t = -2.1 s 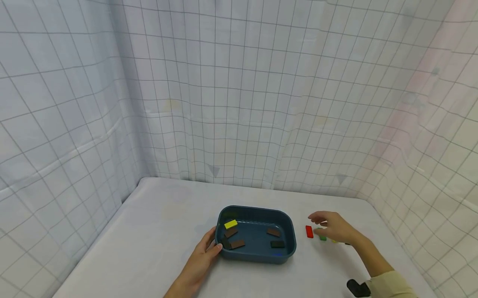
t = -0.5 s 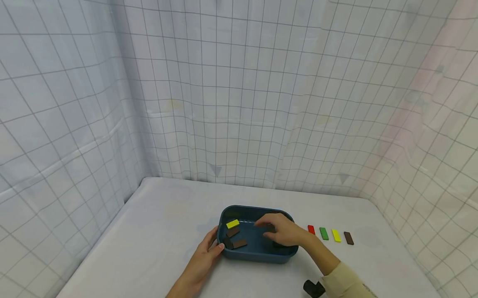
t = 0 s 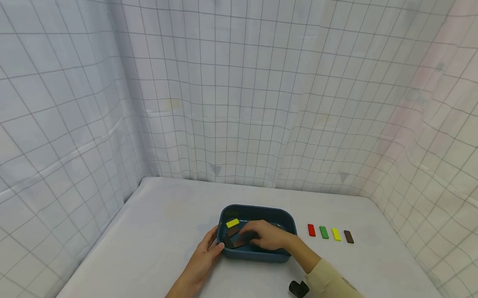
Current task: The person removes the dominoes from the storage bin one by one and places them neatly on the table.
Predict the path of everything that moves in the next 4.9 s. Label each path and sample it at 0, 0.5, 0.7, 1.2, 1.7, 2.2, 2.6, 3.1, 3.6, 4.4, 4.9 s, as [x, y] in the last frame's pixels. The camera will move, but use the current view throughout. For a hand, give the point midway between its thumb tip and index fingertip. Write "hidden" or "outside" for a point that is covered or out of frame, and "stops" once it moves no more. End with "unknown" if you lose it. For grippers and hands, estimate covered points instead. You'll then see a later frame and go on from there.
brown domino: [240, 243] [240, 242] [242, 241] [243, 242] [247, 240] [254, 236] [260, 234] [269, 231] [279, 229] [298, 227] [306, 233]
right hand: [236, 238] [232, 243] [234, 242] [234, 244] [235, 241] [243, 237] [249, 235] [258, 232] [267, 229] [285, 227] [294, 233]

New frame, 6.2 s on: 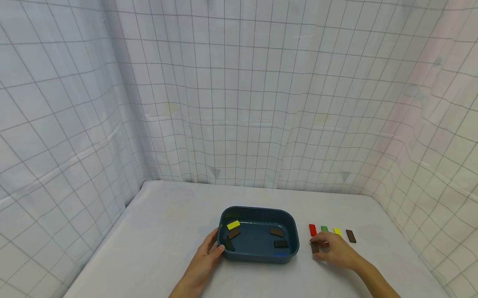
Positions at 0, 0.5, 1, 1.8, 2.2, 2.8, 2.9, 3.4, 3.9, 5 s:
black domino: [281, 243] [281, 243] [281, 243] [281, 243] [281, 243] [281, 243] [281, 243] [281, 243] [279, 242] [277, 234]
right hand: [303, 249] [304, 252] [303, 247] [293, 231] [282, 227] [266, 230] [265, 231] [263, 236] [264, 244] [262, 235]

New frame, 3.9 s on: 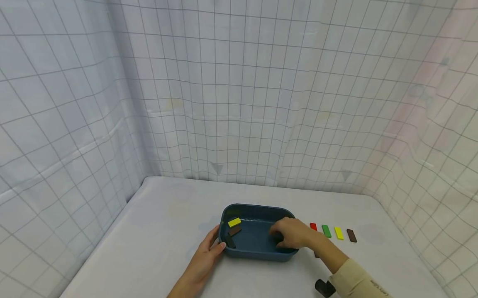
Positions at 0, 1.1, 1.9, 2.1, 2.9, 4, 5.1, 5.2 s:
black domino: [279, 240] [278, 232] [289, 223] [296, 223] [321, 233] [334, 252] stops
right hand: [265, 241] [262, 233] [278, 224] [284, 224] [306, 230] [320, 246] [318, 240] [317, 239]

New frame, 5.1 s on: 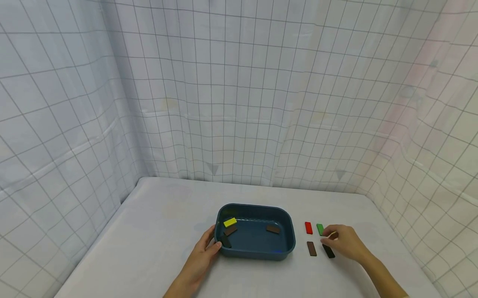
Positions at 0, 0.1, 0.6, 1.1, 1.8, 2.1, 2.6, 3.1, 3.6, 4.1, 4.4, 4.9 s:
brown domino: [273, 229] [273, 229] [273, 229] [273, 229] [273, 229] [273, 229] [270, 228] [269, 226] [270, 222] [273, 219] [278, 218] [290, 219]
right hand: [313, 238] [312, 237] [302, 229] [287, 225] [267, 223] [260, 224] [259, 229] [258, 231] [257, 225] [259, 221] [264, 219] [277, 220]

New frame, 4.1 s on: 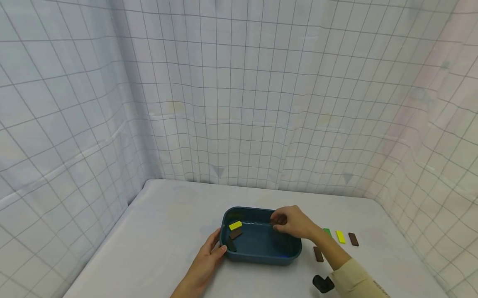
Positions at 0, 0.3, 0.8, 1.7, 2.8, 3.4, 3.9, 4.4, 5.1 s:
brown domino: [279, 223] [284, 221] [296, 223] [316, 236] [347, 254] stops
right hand: [265, 224] [270, 223] [283, 224] [303, 232] [333, 249] [335, 253] [332, 246] [317, 233] [288, 227]

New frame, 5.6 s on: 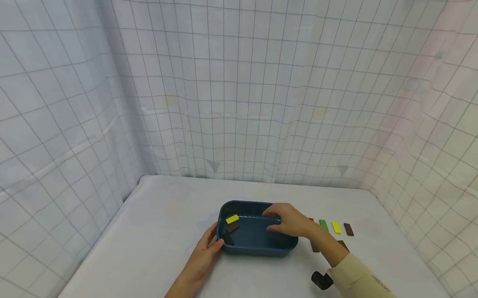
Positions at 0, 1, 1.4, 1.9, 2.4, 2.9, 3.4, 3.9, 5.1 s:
black domino: [229, 238] [229, 238] [229, 237] [232, 231] [244, 225] [256, 225] [267, 225] [282, 223] [327, 228]
right hand: [257, 222] [220, 237] [220, 239] [221, 233] [232, 226] [246, 224] [257, 224] [270, 223] [316, 229]

